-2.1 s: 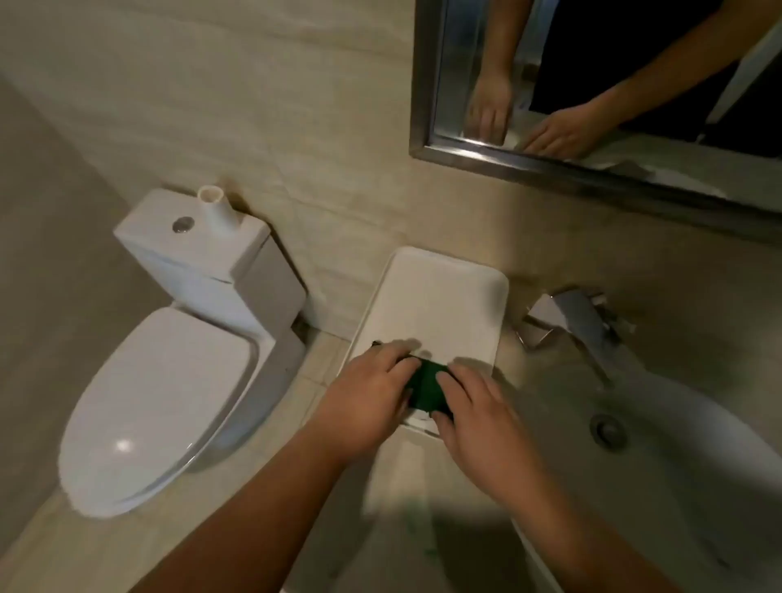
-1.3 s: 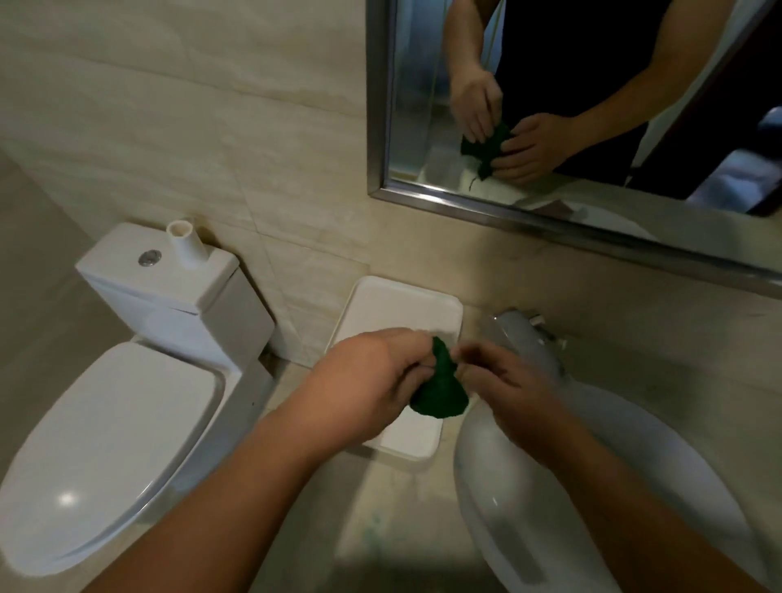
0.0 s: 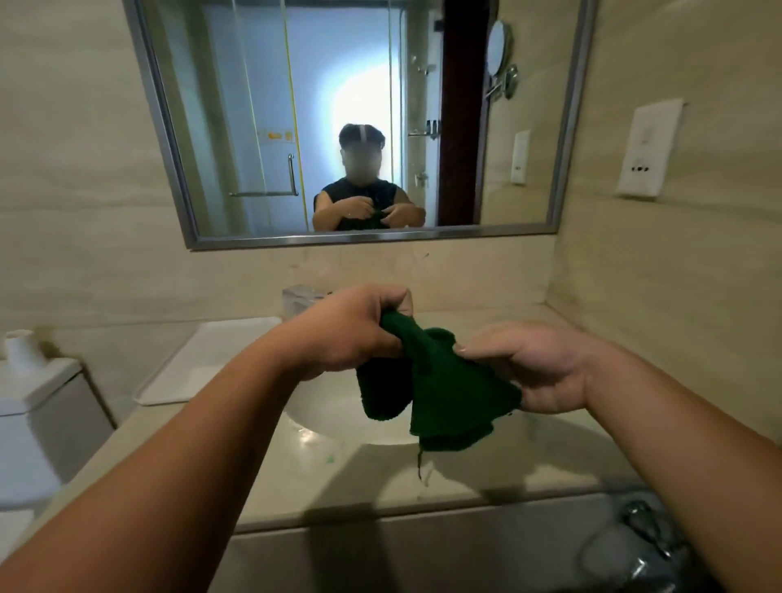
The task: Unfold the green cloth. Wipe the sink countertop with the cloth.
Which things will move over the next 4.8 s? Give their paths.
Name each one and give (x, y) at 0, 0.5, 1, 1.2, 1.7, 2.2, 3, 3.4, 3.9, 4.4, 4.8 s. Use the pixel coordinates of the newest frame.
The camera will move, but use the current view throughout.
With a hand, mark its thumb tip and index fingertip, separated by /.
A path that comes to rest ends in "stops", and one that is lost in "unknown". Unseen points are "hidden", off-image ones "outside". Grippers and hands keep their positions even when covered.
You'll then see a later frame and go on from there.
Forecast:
green cloth: (437, 384) (561, 376) (524, 354) (504, 378) (561, 358) (587, 367) (654, 441) (610, 413) (434, 399) (604, 414) (487, 395)
left hand: (408, 349)/(404, 337) (488, 372)/(490, 333) (509, 302)/(521, 293) (527, 302)/(539, 281) (513, 344)/(516, 328) (525, 345)/(519, 332) (528, 501)/(495, 417) (520, 507)/(478, 430) (486, 502)/(445, 442) (498, 504)/(449, 449) (499, 504)/(456, 445)
right hand: (454, 354)/(441, 368) (512, 224)/(506, 227) (559, 294)/(553, 304) (572, 290)/(517, 322) (584, 320)/(576, 302) (614, 319)/(598, 312) (626, 393)/(636, 412) (578, 421)/(591, 404) (433, 373)/(442, 386) (566, 422)/(585, 404) (469, 411)/(472, 419)

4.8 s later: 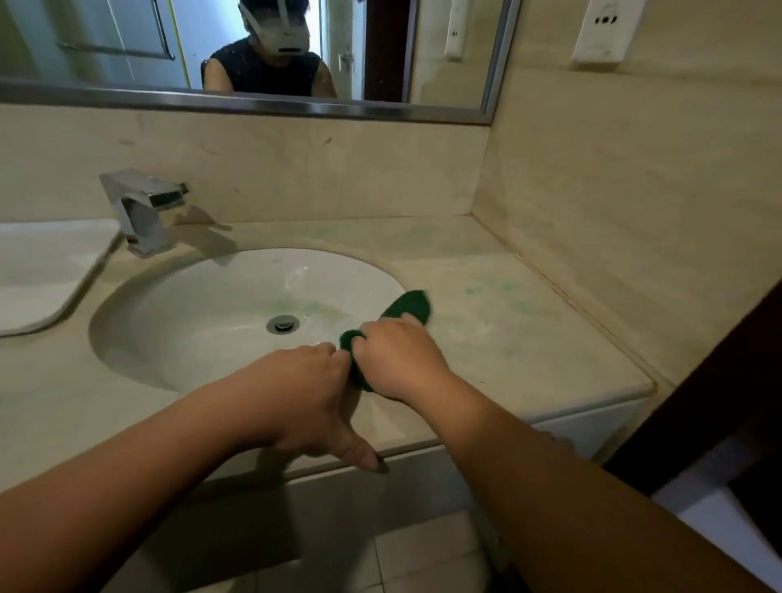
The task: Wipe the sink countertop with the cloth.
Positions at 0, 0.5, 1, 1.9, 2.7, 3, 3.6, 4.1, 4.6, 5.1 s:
green cloth: (389, 323) (551, 340) (526, 296) (508, 277) (405, 269) (429, 267) (388, 260) (485, 238) (373, 251) (462, 230)
left hand: (384, 466)/(342, 388) (459, 385)/(404, 346) (449, 381)/(393, 352) (445, 382)/(397, 338) (424, 360)/(395, 332) (410, 315)/(393, 301) (345, 275)/(379, 241) (358, 244)/(359, 239) (356, 245)/(358, 242) (352, 248)/(358, 240)
right hand: (365, 343)/(370, 352) (542, 338)/(547, 328) (527, 303)/(528, 302) (484, 286)/(486, 287) (407, 279)/(398, 271) (442, 243)/(418, 238) (397, 269)/(387, 270) (484, 249)/(483, 252) (392, 259)/(371, 263) (467, 239)/(468, 233)

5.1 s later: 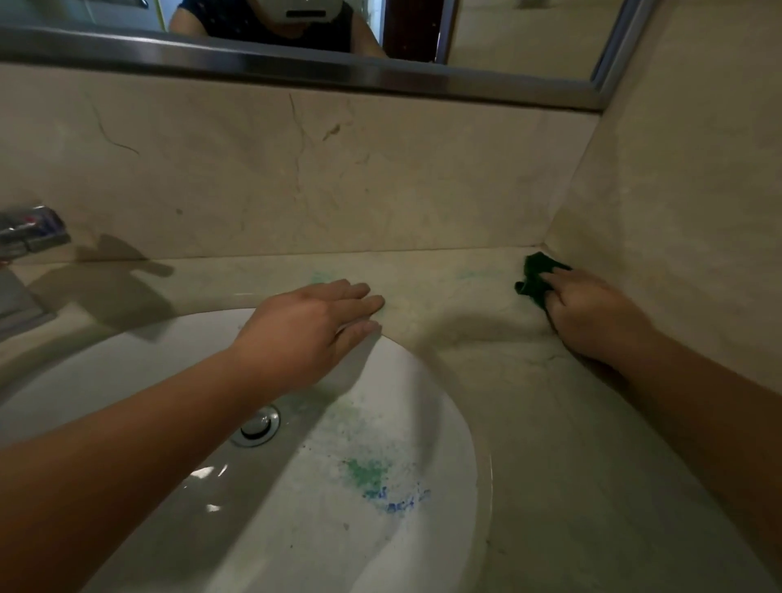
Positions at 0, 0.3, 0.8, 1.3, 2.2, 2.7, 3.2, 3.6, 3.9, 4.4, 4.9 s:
green cloth: (540, 278) (485, 264) (523, 264) (442, 273) (447, 279) (512, 273) (288, 319) (360, 290) (248, 332) (350, 291) (366, 260)
left hand: (370, 322)/(381, 298) (369, 314)/(382, 295) (343, 308)/(375, 284) (327, 313)/(363, 251) (320, 316)/(360, 264) (220, 319)/(242, 282) (193, 328)/(232, 273) (164, 341)/(202, 274) stops
right hand: (551, 296)/(547, 281) (494, 278)/(487, 256) (538, 262)/(515, 242) (434, 297)/(418, 279) (398, 290)/(391, 277) (502, 277)/(512, 274) (299, 311)/(277, 298) (346, 284)/(345, 272) (259, 286)/(227, 269) (351, 284)/(367, 272) (341, 176)/(350, 189)

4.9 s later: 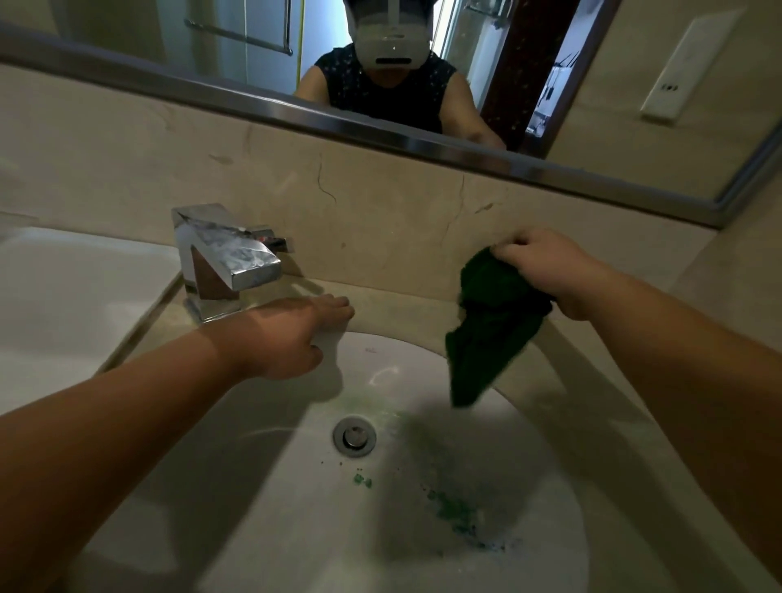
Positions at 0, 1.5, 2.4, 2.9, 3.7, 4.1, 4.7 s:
green cloth: (492, 318) (400, 330) (392, 319) (630, 377) (519, 392) (645, 419) (657, 508)
left hand: (313, 348)/(351, 299) (213, 357)/(278, 324) (304, 349)/(347, 309) (392, 364)/(441, 322) (391, 363)/(442, 322) (392, 363)/(442, 323) (407, 371)/(443, 331)
right hand: (489, 247)/(490, 257) (407, 300)/(412, 291) (385, 315)/(377, 290) (623, 384)/(631, 375) (519, 386)/(522, 389) (630, 421)/(655, 416) (634, 484)/(633, 477)

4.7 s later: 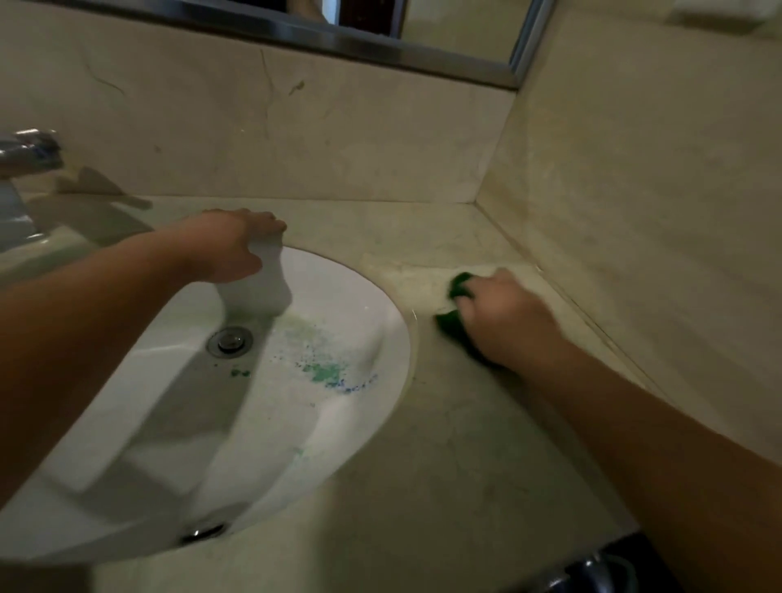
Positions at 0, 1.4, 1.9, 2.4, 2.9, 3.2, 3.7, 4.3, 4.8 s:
green cloth: (462, 318) (40, 257) outside (5, 534) outside outside (283, 520) (343, 523) outside
left hand: (252, 263)/(285, 222) outside/(127, 142) unknown
right hand: (441, 303)/(449, 302) outside (19, 299)/(21, 293) outside (218, 582)/(251, 529) (397, 459)/(365, 402) (420, 417)/(393, 367) (406, 482)/(374, 402) outside/(242, 501)

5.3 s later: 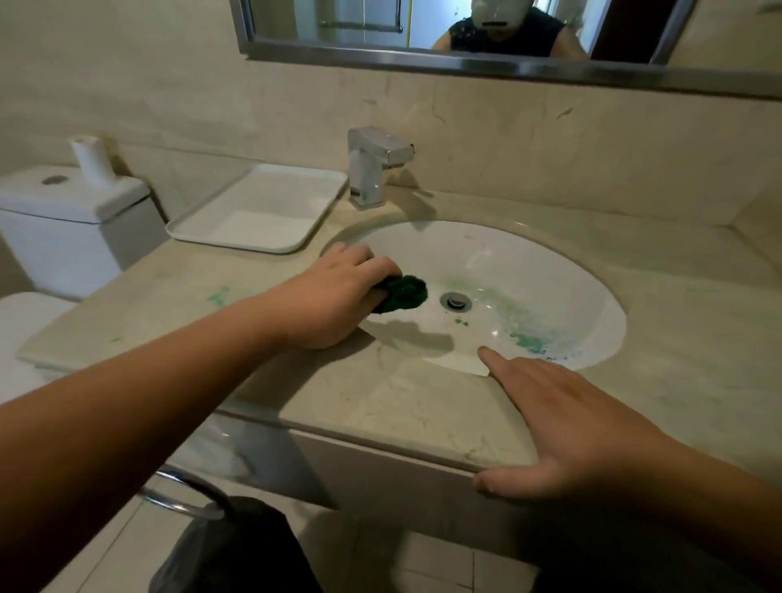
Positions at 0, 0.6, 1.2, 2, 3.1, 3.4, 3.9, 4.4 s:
green cloth: (397, 293) (424, 357) (139, 308) (267, 252) (250, 301) (303, 265) (207, 294) (211, 269)
left hand: (384, 293)/(398, 276) (409, 352)/(428, 329) (148, 318)/(132, 311) (278, 210)/(264, 193) (284, 301)/(297, 262) (298, 242)/(320, 212) (240, 291)/(246, 256) (197, 234)/(216, 214)
right hand: (473, 483)/(477, 344) (461, 473)/(463, 343) (346, 434)/(365, 334) (348, 432)/(386, 357) (340, 433)/(376, 343) (340, 428)/(376, 347) (337, 429)/(373, 348) (342, 429)/(374, 355)

